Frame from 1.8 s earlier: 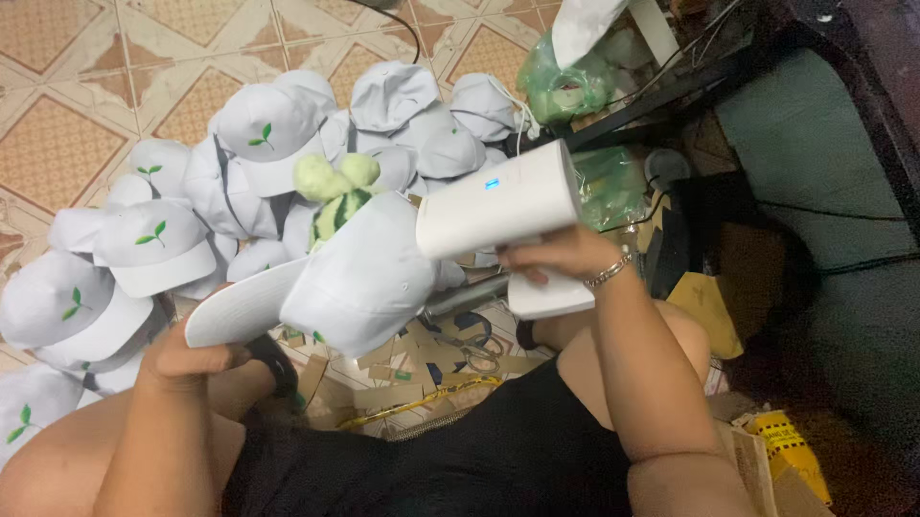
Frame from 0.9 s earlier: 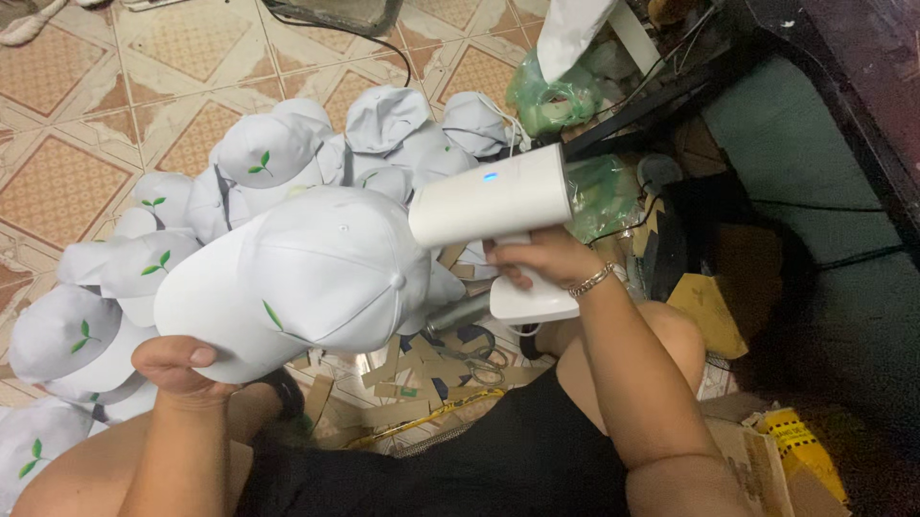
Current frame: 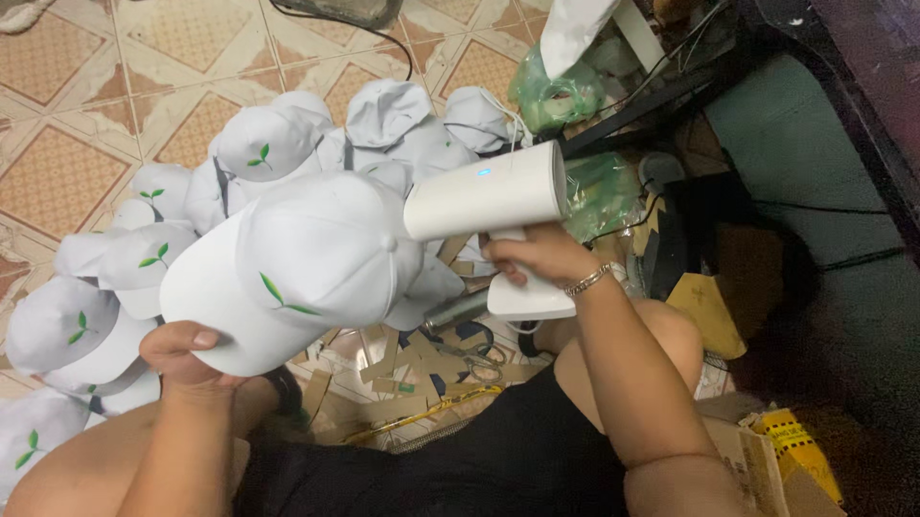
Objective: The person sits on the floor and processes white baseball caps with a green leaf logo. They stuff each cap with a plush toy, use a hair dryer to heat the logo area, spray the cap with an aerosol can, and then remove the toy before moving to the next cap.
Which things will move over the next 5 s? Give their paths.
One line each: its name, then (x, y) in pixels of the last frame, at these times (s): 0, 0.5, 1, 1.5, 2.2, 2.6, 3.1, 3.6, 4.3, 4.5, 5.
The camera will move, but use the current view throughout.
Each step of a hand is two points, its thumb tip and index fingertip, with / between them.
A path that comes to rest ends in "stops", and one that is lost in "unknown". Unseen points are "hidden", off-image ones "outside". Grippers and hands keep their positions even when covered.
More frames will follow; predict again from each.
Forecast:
white cap with leaf logo: (295, 266) (303, 250) (299, 229) (280, 225) (245, 249) (254, 230) (329, 199) (399, 377) (419, 461) (427, 451) (498, 318)
white handheld dryer: (489, 208) (482, 222) (463, 216) (451, 233) (390, 376) (378, 375) (425, 360) stops
watermelon plush toy: hidden (418, 264) hidden hidden (363, 233) (375, 222) (251, 185) (333, 294) (443, 440) (434, 492) outside
green patterned cloth: hidden hidden hidden hidden hidden hidden hidden hidden (473, 405) (450, 422) (368, 443)
left hand: (198, 335)/(247, 272) (208, 316)/(261, 246) (222, 305)/(268, 235) (202, 296)/(241, 228) (209, 311)/(218, 254) (230, 302)/(236, 242) (360, 290)/(356, 235) outside/(382, 380) (452, 451)/(444, 410) outside/(441, 509) outside/(261, 494)
right hand: (487, 261)/(499, 267) (474, 262)/(476, 264) (442, 252)/(445, 257) (428, 269)/(439, 289) (416, 387)/(399, 368) (404, 386)/(388, 358) (409, 316)/(424, 273) (457, 462)/(470, 455) (487, 467)/(487, 448) (513, 425)/(517, 412) (585, 339)/(596, 323)

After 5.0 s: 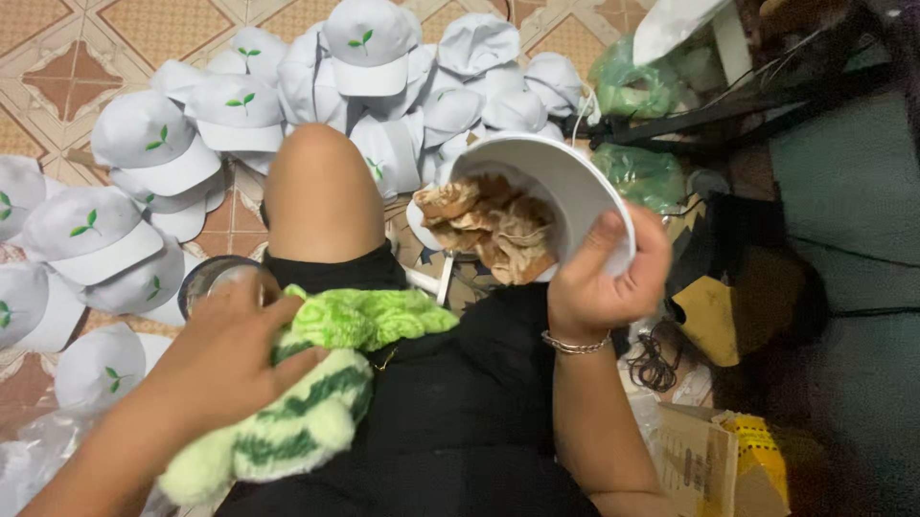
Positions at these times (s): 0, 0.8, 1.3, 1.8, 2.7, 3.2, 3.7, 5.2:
white cap with leaf logo: (539, 187) (334, 107) (357, 130) (350, 122) (254, 163) (240, 165) (207, 154) (266, 172)
green patterned cloth: (371, 316) (346, 321) stops
brown patterned cloth: (489, 225) (384, 261) stops
silver aerosol can: hidden (482, 263) (496, 270) (506, 236) (504, 305) (467, 265) (450, 297) (445, 199)
left hand: (318, 352)/(289, 294) (314, 173)/(321, 116) (342, 171)/(340, 135) (357, 176)/(357, 126) (231, 233)/(264, 155) (320, 249)/(308, 187) (308, 253)/(295, 193) (223, 256)/(246, 168)
right hand: (605, 218)/(617, 213) (511, 235)/(511, 242) (521, 232)/(545, 265) (515, 217)/(558, 150) (517, 295)/(545, 222) (431, 263)/(447, 198) (475, 268)/(468, 193) (408, 235)/(411, 173)

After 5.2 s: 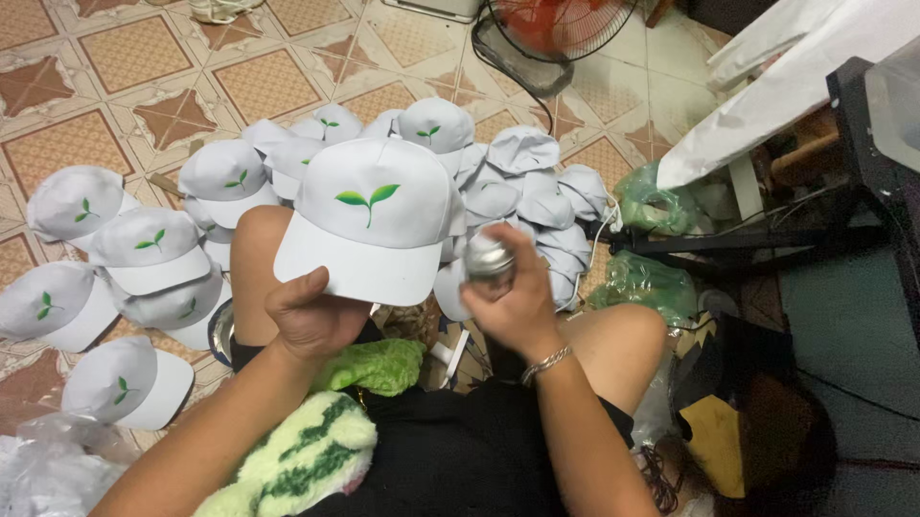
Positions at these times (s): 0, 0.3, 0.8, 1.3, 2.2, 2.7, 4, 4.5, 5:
white cap with leaf logo: (368, 218) (375, 218) (387, 228) (399, 225) (396, 224) (387, 198) (350, 183) (421, 228) (490, 279)
silver aerosol can: (489, 273) (498, 274) (510, 246) (511, 244) (471, 291) (505, 282) (502, 335) (502, 335) hidden
left hand: (320, 275)/(349, 213) (329, 280)/(356, 218) (368, 323)/(403, 265) (427, 340)/(421, 291) (417, 315)/(429, 288) (388, 281)/(401, 248) (370, 273)/(366, 194) (397, 282)/(437, 250) (446, 355)/(489, 339)
right hand: (464, 292)/(482, 240) (468, 280)/(492, 230) (484, 265)/(505, 201) (481, 254)/(508, 188) (460, 296)/(477, 246) (483, 294)/(514, 248) (472, 348)/(475, 340) (472, 349)/(483, 350) (606, 307)/(606, 282)

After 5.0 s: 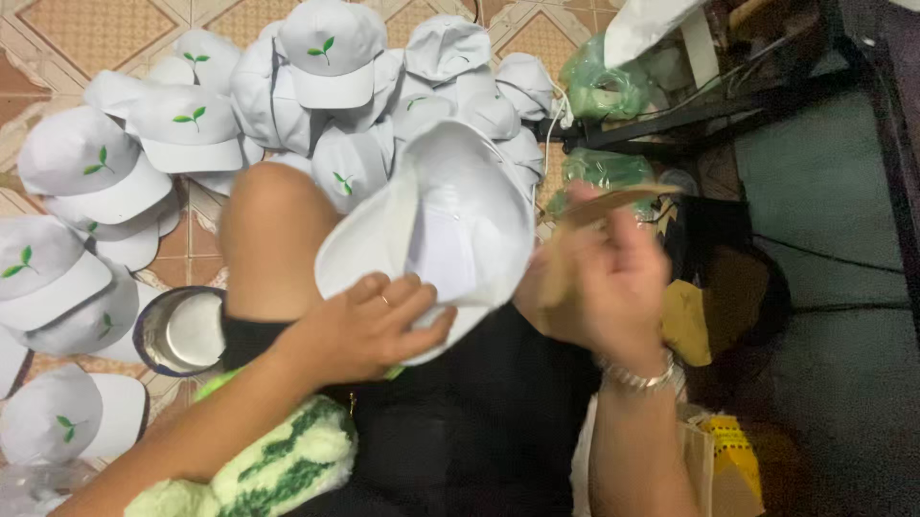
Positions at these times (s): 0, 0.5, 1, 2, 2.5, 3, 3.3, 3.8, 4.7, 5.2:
white cap with leaf logo: (431, 237) (436, 299) (432, 310) (436, 273) (423, 278) (412, 274) (419, 275) (415, 303) (427, 305) (411, 312)
brown cardboard strip: (597, 215) (427, 326) (416, 338) (438, 310) (431, 311) (415, 308) (412, 307) (414, 311) hidden hidden
left hand: (400, 335)/(444, 310) (394, 413)/(453, 371) (380, 317)/(347, 257) (375, 289)/(327, 242) (392, 301)/(341, 250) (376, 283)/(354, 283) (358, 268)/(343, 210) (354, 324)/(369, 304) (415, 348)/(422, 289) (462, 340)/(440, 289)
right hand: (569, 244)/(567, 212) (422, 300)/(418, 285) (404, 329)/(396, 308) (480, 328)/(557, 305) (467, 304)/(485, 292) (451, 292)/(501, 239) (473, 244)/(478, 210) (496, 294)/(449, 278) (477, 307)/(500, 282) (483, 380)/(485, 306)

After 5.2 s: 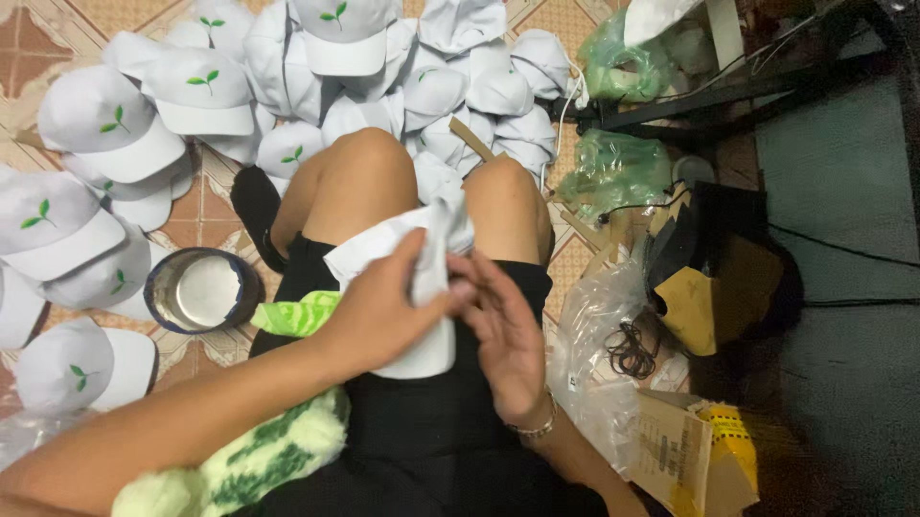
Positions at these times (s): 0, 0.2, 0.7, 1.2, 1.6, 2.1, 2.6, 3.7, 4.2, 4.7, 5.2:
white cap with leaf logo: (410, 273) (361, 257) (379, 251) (393, 289) (477, 99) (549, 86) (558, 75) (550, 63) stops
white cap with leaf logo: (461, 23) (461, 23) (461, 23) (461, 23) (461, 23) (461, 23) (461, 23) (456, 78) (433, 299) (435, 320) (433, 373)
left hand: (459, 302)/(441, 256) (306, 250)/(350, 204) (274, 217)/(349, 196) (288, 189)/(390, 216) (292, 125)/(315, 125) (332, 205)/(333, 192) (342, 277)/(337, 257) (341, 164)/(334, 150) (408, 238)/(417, 199) (352, 232)/(378, 227) (372, 248)/(408, 263)
right hand: (478, 340)/(483, 267) (505, 282)/(516, 237) (467, 239)/(439, 213) (508, 253)/(456, 245) (550, 110)/(523, 92) (588, 109)/(573, 92) (593, 101)/(582, 89) (540, 69)/(513, 49) (495, 221)/(448, 215) (518, 306)/(502, 276) (532, 332)/(487, 313)

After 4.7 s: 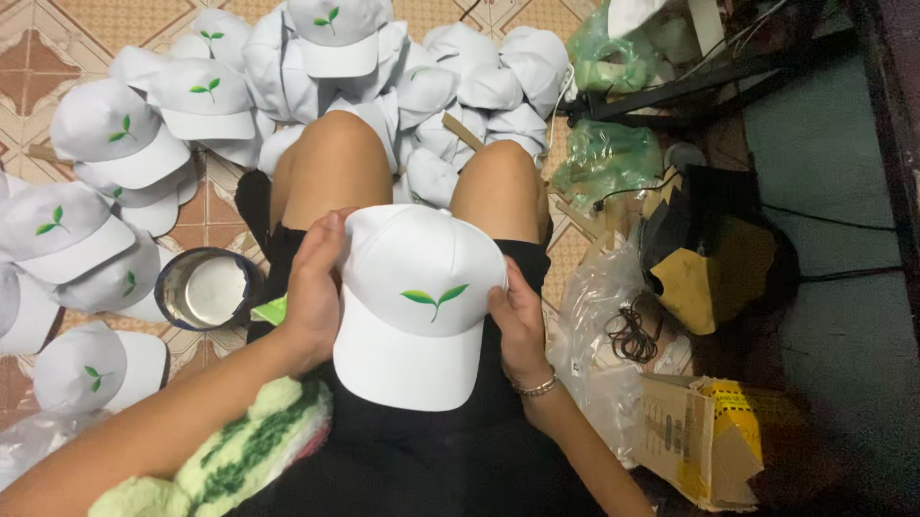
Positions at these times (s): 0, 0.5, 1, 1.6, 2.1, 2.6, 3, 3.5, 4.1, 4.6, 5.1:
white cap with leaf logo: (417, 304) (416, 355) (418, 369) (461, 324) (433, 244) (453, 61) (457, 75) (453, 60) (444, 28) stops
white cap with leaf logo: (427, 178) (427, 178) (427, 178) (427, 178) (427, 178) (427, 178) (427, 178) (416, 183) (398, 133) (406, 180) (402, 158)
left hand: (336, 224)/(362, 220) (354, 236)/(391, 253) (373, 288)/(408, 294) (430, 289)/(457, 290) (364, 174)/(419, 208) (375, 184)/(386, 175) (357, 187)/(361, 175) (352, 184)/(354, 172) (421, 202)/(397, 201) (380, 183)/(372, 213) (371, 175)/(384, 194)
right hand: (497, 291)/(483, 265) (513, 316)/(470, 301) (539, 257)/(454, 287) (545, 300)/(503, 277) (511, 225)/(478, 217) (491, 58)/(479, 51) (472, 84)/(467, 89) (431, 226)/(472, 214) (399, 245)/(403, 218) (456, 215)/(449, 220) (454, 209)/(448, 199)

